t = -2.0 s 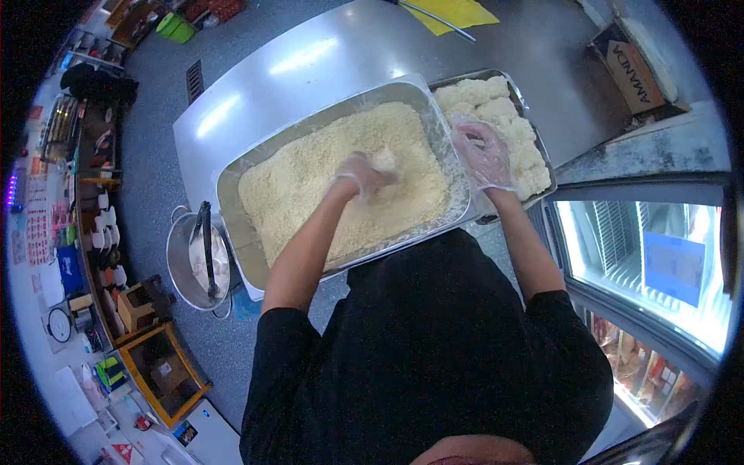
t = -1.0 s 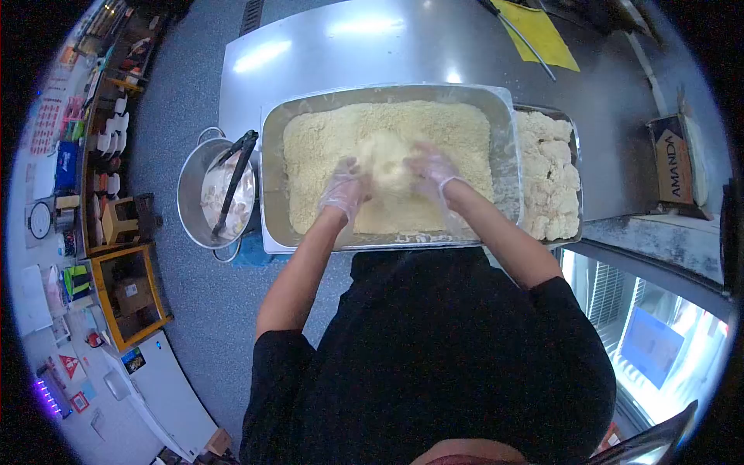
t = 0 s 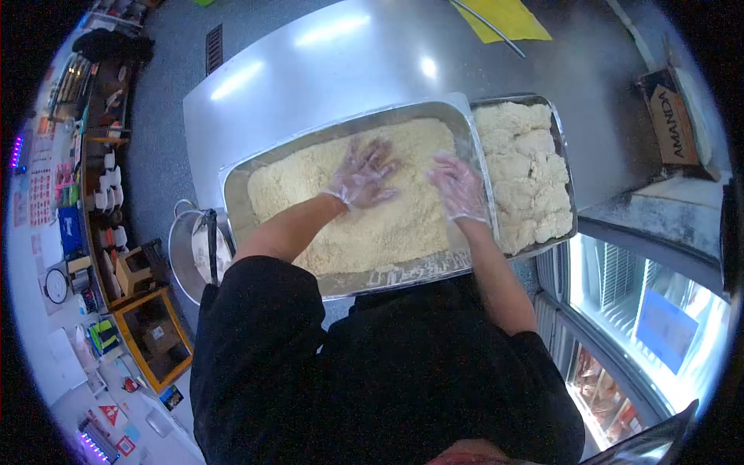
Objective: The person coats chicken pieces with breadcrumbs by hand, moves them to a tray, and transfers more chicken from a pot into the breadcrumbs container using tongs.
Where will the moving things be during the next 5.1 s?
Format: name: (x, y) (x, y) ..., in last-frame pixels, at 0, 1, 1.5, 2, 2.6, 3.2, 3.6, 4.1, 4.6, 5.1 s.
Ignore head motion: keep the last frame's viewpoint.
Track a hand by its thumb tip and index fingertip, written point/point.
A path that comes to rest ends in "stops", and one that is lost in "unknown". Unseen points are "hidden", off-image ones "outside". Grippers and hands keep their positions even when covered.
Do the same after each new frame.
breaded chicken piece: hidden hidden (339, 193) (331, 195) (313, 221) (305, 226) (299, 228) (379, 224) (550, 217) (537, 219)
left hand: (396, 189)/(400, 155) (360, 179)/(354, 155) (280, 174)/(314, 176) (290, 208)/(286, 170) (310, 232)/(300, 208) (291, 246)/(283, 213) (289, 251)/(279, 216) (298, 223)/(296, 212) (342, 219)/(338, 213) (367, 222)/(360, 214)
right hand: (432, 171)/(438, 157) (412, 185)/(423, 173) (352, 193)/(376, 182) (341, 204)/(333, 171) (353, 206)/(358, 180) (323, 241)/(321, 203) (317, 245)/(322, 221) (375, 233)/(385, 210) (553, 209)/(561, 193) (539, 230)/(540, 215)

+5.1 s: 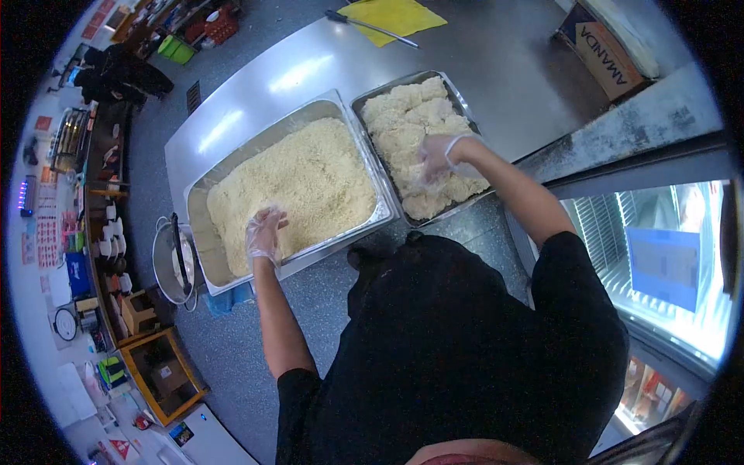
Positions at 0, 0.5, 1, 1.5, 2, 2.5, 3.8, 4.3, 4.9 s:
black tongs: (179, 250) (179, 250) (179, 250) (171, 263) (151, 256) (159, 245) (163, 250) (156, 249) (164, 253)
left hand: (276, 205)/(276, 203) (272, 205)/(271, 204) (224, 236)/(229, 235) (206, 337)/(209, 335) (198, 328)/(202, 327) (206, 332)/(207, 331) (213, 328)/(214, 327) (218, 329)/(220, 326) (223, 332)/(225, 331)
right hand: (430, 178)/(432, 165) (432, 158)/(428, 149) (241, 177)/(233, 163) (169, 256)/(170, 237) (137, 242)/(133, 238) (146, 229)/(144, 226) (158, 248)/(155, 232) (143, 238)/(141, 235) (150, 235)/(145, 235)

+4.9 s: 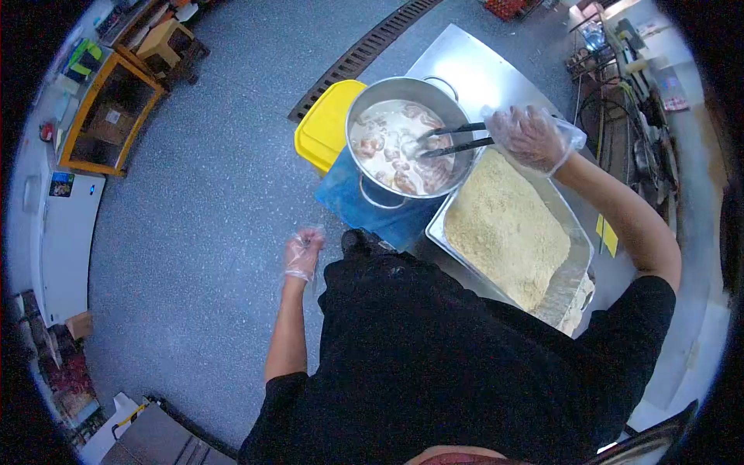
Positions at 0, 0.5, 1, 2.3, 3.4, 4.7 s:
black tongs: (460, 138) (463, 143) (498, 132) (553, 204) (461, 134) (480, 124)
rounded battered raw chicken piece: hidden (402, 148) (415, 123) (485, 194) stops
left hand: (321, 234)/(318, 232) (325, 230)/(323, 228) (330, 227)/(327, 224) (356, 226)/(356, 227) (309, 219)/(309, 217) (317, 234)/(317, 232)
right hand: (504, 129)/(499, 116) (507, 143)/(498, 125) (545, 150)/(544, 121) (580, 223)/(587, 217) (502, 146)/(506, 134) (531, 122)/(530, 112)

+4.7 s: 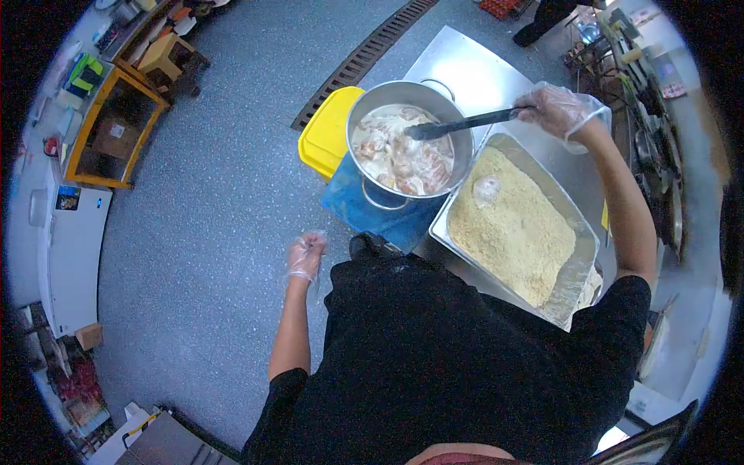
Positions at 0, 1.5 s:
black tongs: (474, 121) (578, 244)
long battered raw chicken piece: (407, 142) (546, 229)
left hand: (323, 238)/(322, 236) (353, 226)/(350, 224)
right hand: (524, 116)/(523, 107) (602, 262)/(604, 258)

